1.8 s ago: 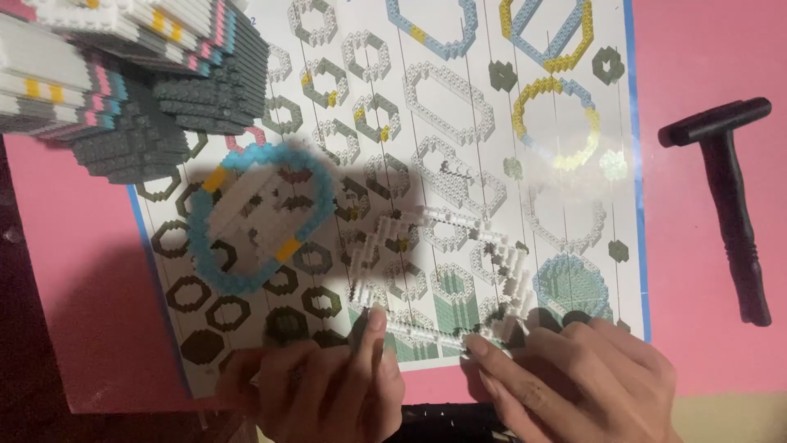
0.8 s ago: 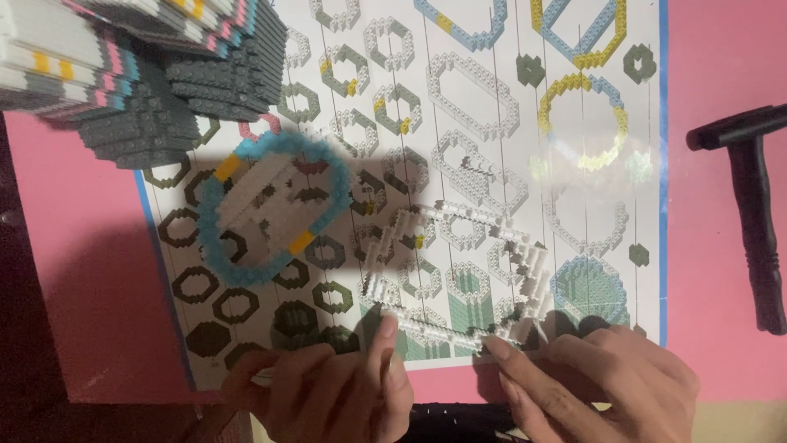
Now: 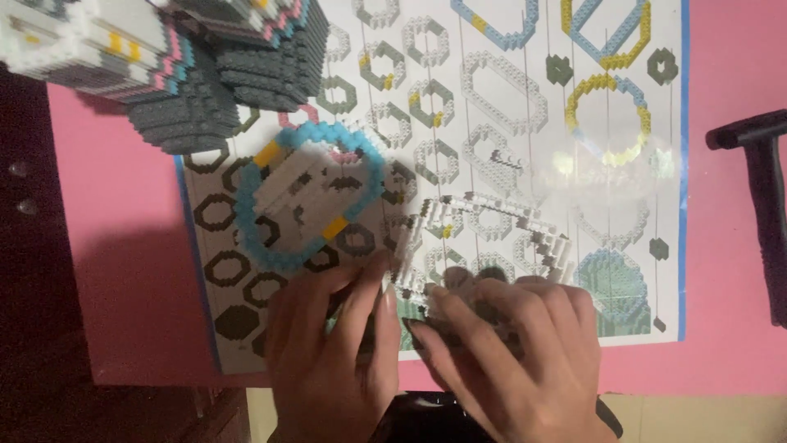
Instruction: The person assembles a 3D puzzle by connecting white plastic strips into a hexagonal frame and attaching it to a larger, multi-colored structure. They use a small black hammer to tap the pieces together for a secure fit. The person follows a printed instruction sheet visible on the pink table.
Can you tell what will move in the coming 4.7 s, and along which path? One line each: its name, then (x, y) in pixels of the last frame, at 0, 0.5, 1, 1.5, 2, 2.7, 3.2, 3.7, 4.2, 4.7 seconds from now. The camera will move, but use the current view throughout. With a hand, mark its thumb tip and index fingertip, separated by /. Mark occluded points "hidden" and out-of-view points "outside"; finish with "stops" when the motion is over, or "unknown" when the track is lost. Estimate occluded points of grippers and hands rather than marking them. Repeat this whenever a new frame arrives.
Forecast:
white brick ring frame: (482, 262) (493, 272) (521, 311) (553, 305) (551, 314) (559, 306) (554, 307) (560, 305) stops
left hand: (384, 283)/(384, 257) (427, 252)/(401, 252) (452, 320)/(431, 278) (472, 305)/(472, 275) (481, 287)/(488, 268) (470, 272)/(480, 272) (476, 272)/(484, 267) (477, 273)/(486, 271) (478, 270)/(488, 279) (478, 267)/(487, 275)
right hand: (414, 322)/(436, 291) (450, 330)/(461, 310) (461, 364)/(483, 357) (478, 334)/(505, 323) (571, 363)/(541, 338) (490, 335)/(494, 339) (512, 321)/(500, 337) (492, 320)/(483, 327) (493, 331)/(486, 326) (491, 320)/(488, 331)

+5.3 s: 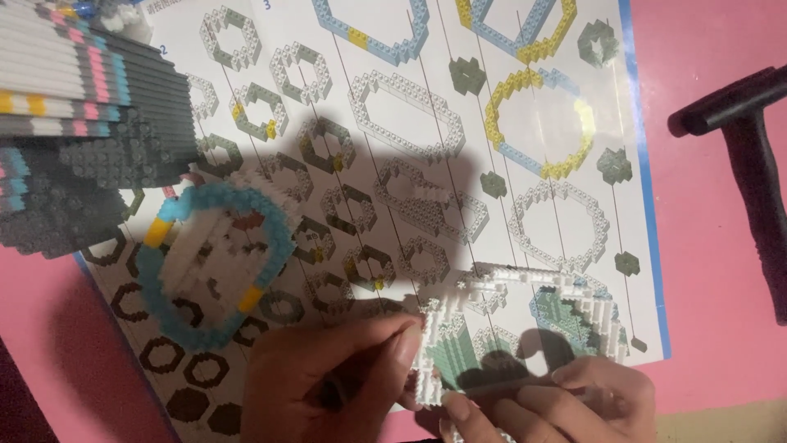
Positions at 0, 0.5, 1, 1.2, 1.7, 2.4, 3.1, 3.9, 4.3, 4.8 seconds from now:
white brick ring frame: (519, 354) (520, 353) (521, 351) (522, 351) (520, 351) (518, 353) (525, 349) (498, 368) (485, 363) (434, 358)
left hand: (411, 331)/(426, 356) (409, 333)/(424, 346) (412, 333)/(425, 340) (414, 334)/(429, 346) (409, 337)/(421, 367) (400, 337)/(429, 339) (392, 339)/(402, 321) (325, 389)/outside (454, 438)/(469, 373) (424, 422)/(445, 376)
right hand: (468, 374)/(456, 385) (487, 371)/(479, 388) (448, 371)/(464, 400) (445, 376)/(466, 402) (446, 376)/(466, 411) (438, 389)/(429, 383) outside/(645, 395) (601, 418)/(609, 354) (584, 422)/(594, 358) outside/(535, 331)

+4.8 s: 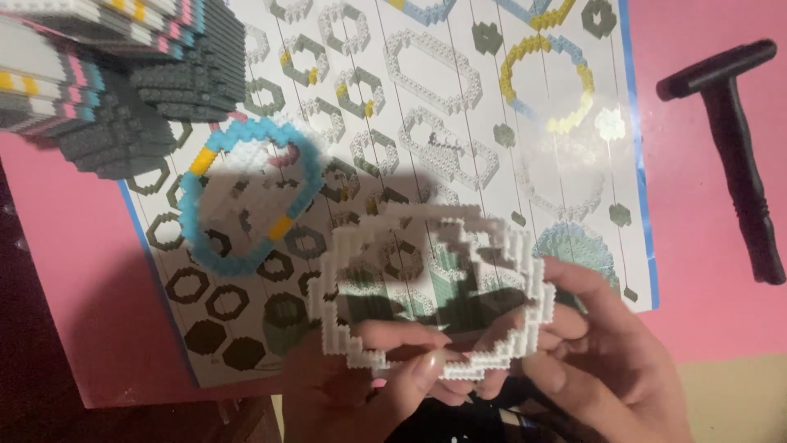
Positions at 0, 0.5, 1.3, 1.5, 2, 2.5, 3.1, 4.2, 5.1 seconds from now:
white brick ring frame: (437, 299) (432, 307) (477, 312) (490, 313) (489, 311) (486, 307) (490, 298) (553, 313) (535, 303)
left hand: (423, 359)/(443, 331) (411, 371)/(416, 328) (469, 330)/(466, 298) (503, 324)/(494, 286) (505, 329)/(497, 293) (528, 321)/(515, 284) (516, 340)/(506, 300) (442, 333)/(467, 355) (449, 334)/(490, 355)
right hand: (532, 368)/(529, 265) (487, 389)/(464, 364) unknown

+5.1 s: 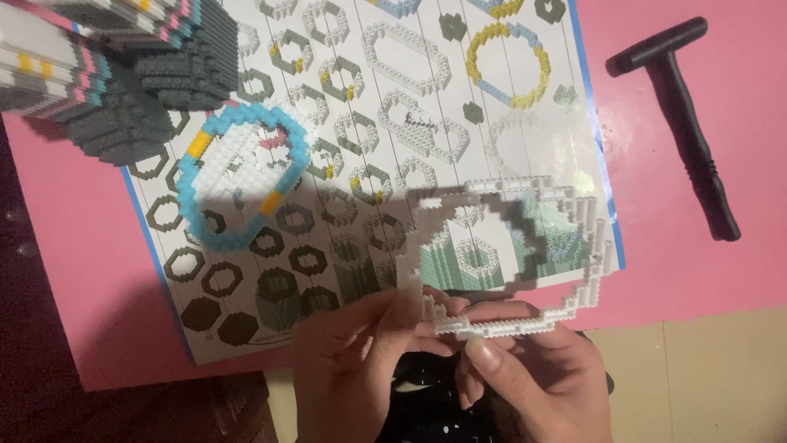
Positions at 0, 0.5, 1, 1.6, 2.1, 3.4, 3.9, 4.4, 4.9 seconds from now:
white brick ring frame: (508, 261) (539, 263) (527, 261) (512, 322) (507, 317) (506, 288) (548, 257) (545, 260) (548, 254)
left hand: (429, 288)/(469, 311) (458, 299)/(475, 363) (449, 309)/(467, 303) (455, 364)/(460, 347) (447, 364)/(452, 363) (495, 310)/(501, 303) (450, 305)/(466, 292) (456, 306)/(469, 296) (455, 299)/(477, 295)
right hand: (474, 343)/(460, 323) (493, 336)/(472, 323) (489, 338)/(474, 348) (483, 378)/(488, 364) (471, 366)/(504, 386) (462, 361)/(458, 362) (500, 343)/(493, 344) (495, 341)/(487, 340) (491, 326)/(477, 335)

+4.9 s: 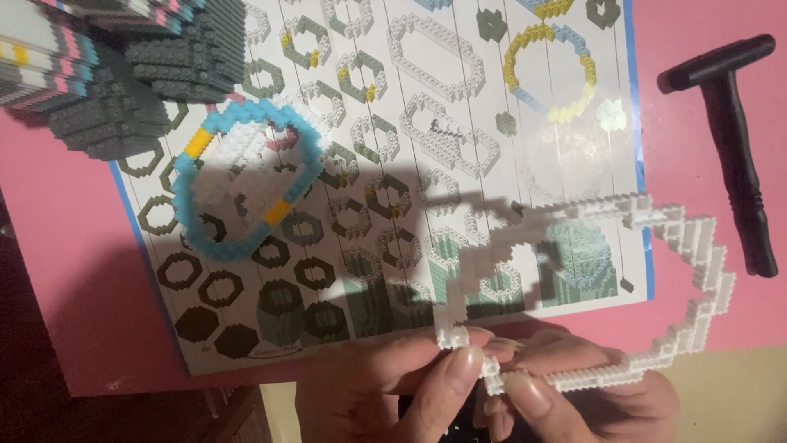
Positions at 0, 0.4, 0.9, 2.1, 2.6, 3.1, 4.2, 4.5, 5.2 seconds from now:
white brick ring frame: (585, 294) (579, 269) (608, 285) (558, 303) (497, 434) (499, 209) (355, 205) (351, 204) (346, 205)
blue-rimmed white brick oval base: (247, 178) (247, 178) (247, 178) (247, 178) (247, 178) (291, 195) (351, 223) (350, 221) (356, 218)
left hand: (478, 336)/(498, 327) (476, 327)/(498, 324) (474, 320)/(503, 310) (403, 357)/(455, 352) (401, 355)/(456, 369) (321, 250)/(212, 139) (325, 282)/(244, 204) (335, 288)/(234, 203) (329, 272)/(224, 206)
right hand: (519, 373)/(501, 380) (512, 359)/(497, 354) (500, 355)/(492, 336) (462, 362)/(459, 343) outside/(379, 214) (515, 312)/(542, 104) (408, 282)/(350, 121) (400, 281)/(348, 117) (392, 289)/(337, 109)

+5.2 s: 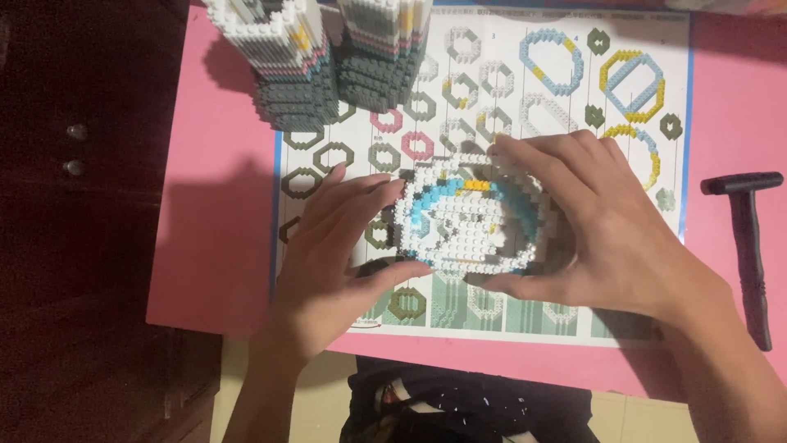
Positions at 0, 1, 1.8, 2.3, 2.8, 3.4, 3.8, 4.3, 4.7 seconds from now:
left hand: (428, 268)/(396, 190) (426, 265)/(403, 197) (426, 269)/(407, 193) stops
right hand: (485, 292)/(495, 145) (518, 306)/(568, 243) (485, 271)/(482, 251) (476, 272)/(480, 259) (476, 272)/(484, 257) (504, 293)/(544, 259) (524, 291)/(557, 266) (518, 282)/(545, 248) (519, 281)/(526, 256)

